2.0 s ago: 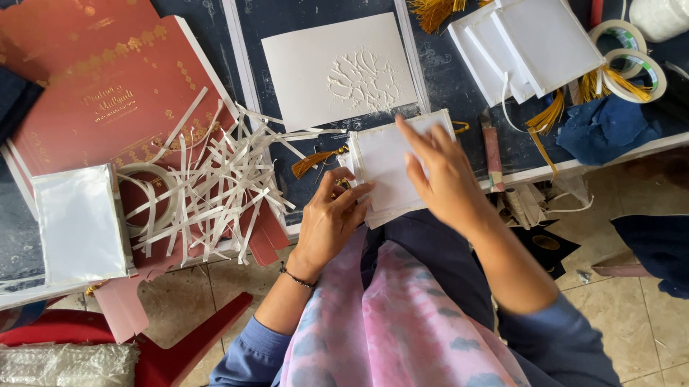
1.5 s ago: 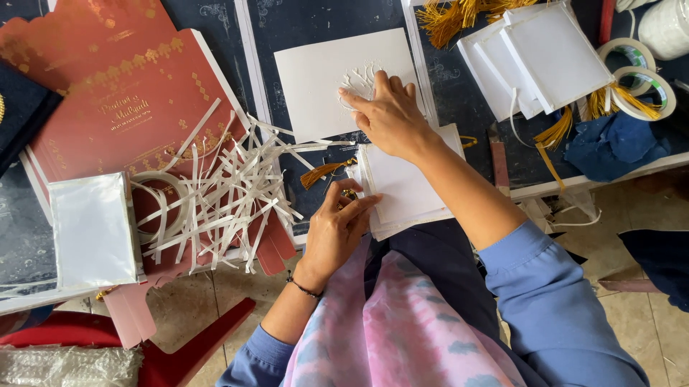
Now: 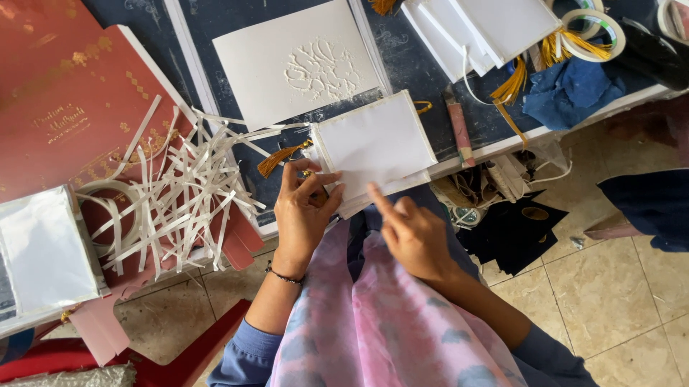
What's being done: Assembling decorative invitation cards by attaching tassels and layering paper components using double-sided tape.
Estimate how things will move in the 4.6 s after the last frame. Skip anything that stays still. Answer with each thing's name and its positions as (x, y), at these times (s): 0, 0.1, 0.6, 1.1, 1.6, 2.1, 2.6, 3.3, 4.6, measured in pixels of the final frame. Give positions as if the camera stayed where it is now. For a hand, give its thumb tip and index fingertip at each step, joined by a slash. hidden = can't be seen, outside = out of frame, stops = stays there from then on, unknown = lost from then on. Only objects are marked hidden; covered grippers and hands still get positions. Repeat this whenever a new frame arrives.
right hand: (388, 216)/(369, 189) (376, 217)/(351, 195) (391, 211)/(369, 184) (419, 170)/(412, 135) (318, 104)/(320, 84) (433, 91)/(403, 88) (446, 192)/(435, 177) (444, 192)/(439, 157) (459, 189)/(456, 155)

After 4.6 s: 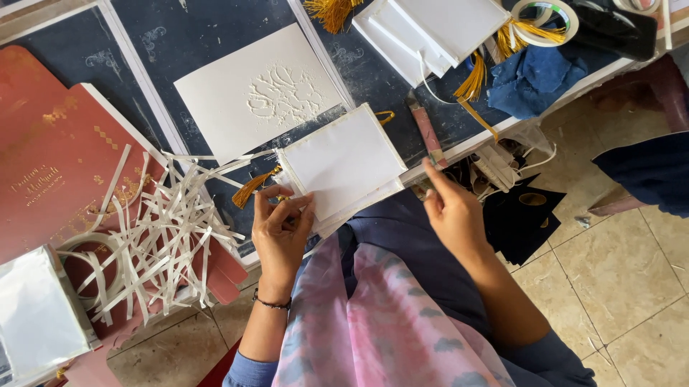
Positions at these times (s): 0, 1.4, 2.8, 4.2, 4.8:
white card with gold tassel: (342, 161) outside (454, 7) stops
pink craft knife: (426, 130) (426, 130) (419, 178) hidden hidden
left hand: (310, 205)/(307, 197) (316, 217)/(303, 195) (320, 232)/(312, 212) (306, 224)/(311, 219) (377, 199)/(388, 189)
right hand: (433, 193)/(422, 161) (519, 23)/(523, 26) (416, 187)/(411, 161) (419, 212)/(397, 190) (422, 209)/(397, 190)

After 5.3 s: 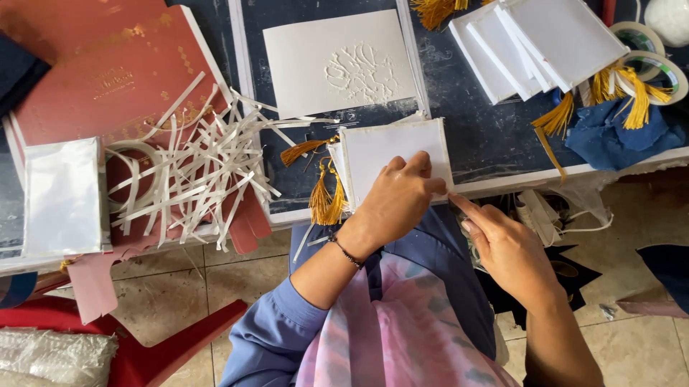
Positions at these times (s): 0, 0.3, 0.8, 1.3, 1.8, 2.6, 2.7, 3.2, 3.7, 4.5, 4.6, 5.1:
pink craft knife: hidden hidden hidden hidden hidden (472, 204) (471, 204) (467, 199) (469, 199) (444, 186) (440, 186) (446, 191)
thin white tape backing strip: hidden hidden hidden hidden hidden hidden hidden hidden hidden (408, 205) (385, 208) (320, 217)
left hand: (429, 193)/(440, 191) (424, 185)/(443, 193) (429, 195)/(441, 192) (427, 199)/(438, 197) (434, 200)/(440, 195) (442, 201)/(435, 202) (444, 201)/(434, 203) (441, 201)/(433, 203) (446, 196)/(440, 199) (408, 210)/(408, 215) (379, 212)/(378, 217) (283, 214)/(287, 215)
right hand: (468, 227)/(452, 201) (470, 229)/(454, 195) (470, 225)/(451, 197) (463, 224)/(452, 196) (460, 222)/(454, 196) (481, 208)/(460, 185) (480, 208)/(457, 186) (480, 205)/(458, 187) (482, 206)/(459, 190) (433, 193)/(441, 192) (438, 194)/(439, 188) (434, 190)/(434, 184)

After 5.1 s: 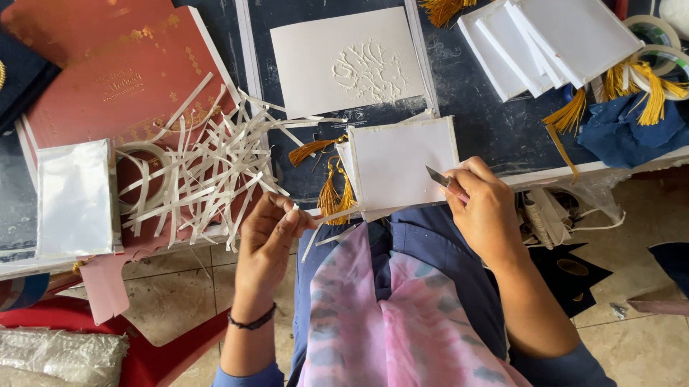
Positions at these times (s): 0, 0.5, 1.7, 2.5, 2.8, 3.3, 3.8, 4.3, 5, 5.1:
pink craft knife: (455, 189) (428, 195) (411, 186) (407, 186) (392, 193) (384, 202) (391, 197) (509, 119) (517, 124) (517, 124)
thin white tape backing strip: (328, 217) (358, 210) (357, 222) (347, 223) (354, 214) (354, 206) (201, 220) hidden hidden hidden
left hand: (292, 214)/(296, 215) (383, 212)/(364, 204) (380, 226)/(357, 212) (361, 221)/(351, 215) (364, 224)/(357, 218) (356, 218)/(355, 220) (198, 196)/(211, 195) (258, 184)/(238, 149) (380, 210)/(359, 169) (364, 192)/(354, 171)
right hand: (443, 189)/(443, 183) (416, 204)/(418, 182) (397, 199)/(407, 188) (398, 198)/(406, 184) (394, 202)/(398, 203) (400, 210)/(402, 211) (394, 210)/(397, 210) (505, 130)/(508, 117) (447, 117)/(452, 81) (413, 114)/(415, 66)

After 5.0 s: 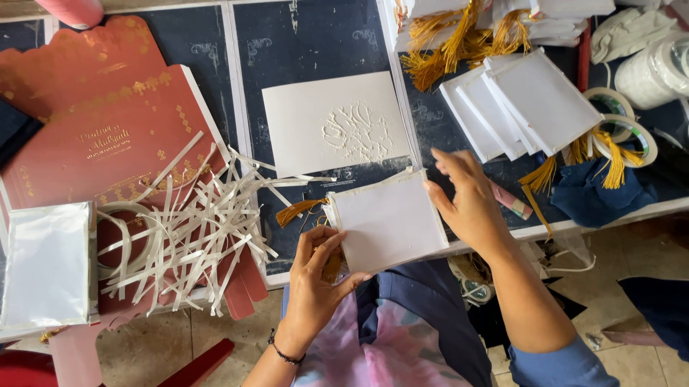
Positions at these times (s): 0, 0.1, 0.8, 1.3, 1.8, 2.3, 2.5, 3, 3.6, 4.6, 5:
left hand: (367, 275)/(346, 233) (352, 257)/(341, 234) (326, 242)/(333, 233) (346, 251)/(349, 240) (350, 251)/(354, 245) (354, 248)/(355, 249) (351, 250)/(351, 249) stops
right hand: (430, 183)/(434, 150) (398, 179)/(399, 135) (370, 142)/(355, 147) (403, 291)/(378, 253) (382, 296)/(360, 267) (390, 294)/(362, 269) (397, 288)/(375, 258) (431, 242)/(425, 210) (342, 164)/(342, 142) (453, 270)/(450, 234) (415, 281)/(410, 247)

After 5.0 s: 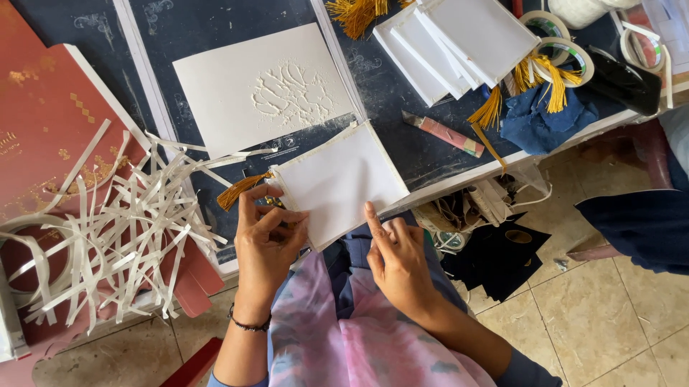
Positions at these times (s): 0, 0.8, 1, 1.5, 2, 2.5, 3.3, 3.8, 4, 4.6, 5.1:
white card with gold tassel: (339, 184) (339, 184) (339, 184) (339, 184) (339, 184) (339, 184) (339, 184) (339, 184) (347, 181) (398, 153) (350, 164)
left hand: (306, 218)/(302, 215) (304, 220)/(302, 216) (304, 220)/(301, 215) (304, 220)/(300, 217) (304, 220)/(300, 217) (302, 218)/(298, 215) (302, 218)/(299, 212) (295, 217)/(292, 203) (303, 221)/(297, 209) (329, 245)/(302, 206) (334, 253)/(295, 198)
right hand: (377, 241)/(364, 206) (397, 235)/(384, 202) (382, 240)/(369, 207) (416, 227)/(412, 188) (368, 249)/(347, 218) (337, 263)/(307, 237) (350, 260)/(323, 233) (419, 204)/(418, 177) (402, 186)/(402, 177) (451, 157)/(458, 147) (358, 203)/(346, 207)

